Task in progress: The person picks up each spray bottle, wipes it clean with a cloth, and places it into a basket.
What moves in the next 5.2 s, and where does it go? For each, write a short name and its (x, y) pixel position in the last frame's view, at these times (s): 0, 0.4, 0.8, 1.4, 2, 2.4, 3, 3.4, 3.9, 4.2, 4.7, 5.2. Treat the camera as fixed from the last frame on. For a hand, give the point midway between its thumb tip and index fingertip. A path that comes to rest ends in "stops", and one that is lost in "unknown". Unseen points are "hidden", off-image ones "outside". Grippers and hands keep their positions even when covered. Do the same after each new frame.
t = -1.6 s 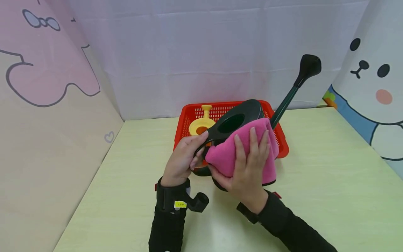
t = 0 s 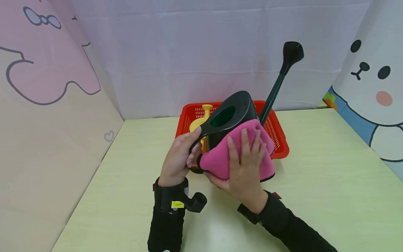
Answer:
dark green watering can: (230, 127) (223, 125) (222, 132) (222, 132) (223, 125) (224, 126) (230, 140) (225, 130) (219, 131) (220, 131) (223, 134) (222, 126)
pink cloth with black trim: (239, 150) (236, 149) (242, 142) (246, 146) (236, 148) (241, 141) (255, 142) (245, 143) (239, 141) (244, 139) (248, 146) (231, 151)
left hand: (196, 139) (188, 138) (186, 139) (184, 139) (188, 138) (195, 140) (195, 143) (192, 141) (182, 138) (182, 139) (185, 142) (185, 141)
right hand: (219, 153) (213, 160) (230, 147) (242, 137) (214, 158) (225, 146) (257, 127) (239, 136) (228, 150) (239, 138) (250, 132) (209, 163)

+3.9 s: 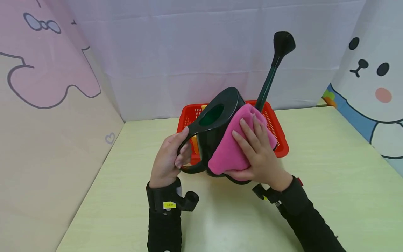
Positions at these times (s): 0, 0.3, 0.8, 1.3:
pink cloth with black trim: (241, 141) (246, 139) (250, 146) (233, 151)
right hand: (230, 150) (241, 139) (251, 132) (211, 164)

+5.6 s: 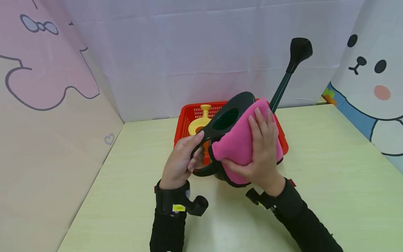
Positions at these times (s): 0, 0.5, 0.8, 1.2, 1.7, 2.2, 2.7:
pink cloth with black trim: (247, 140) (259, 134) (255, 135) (245, 144) (242, 143) (256, 133) (251, 137)
left hand: (198, 144) (188, 142) (190, 141) (196, 140) (198, 140) (189, 142) (187, 141)
right hand: (237, 136) (256, 125) (253, 125) (237, 133) (228, 140) (251, 128) (244, 131)

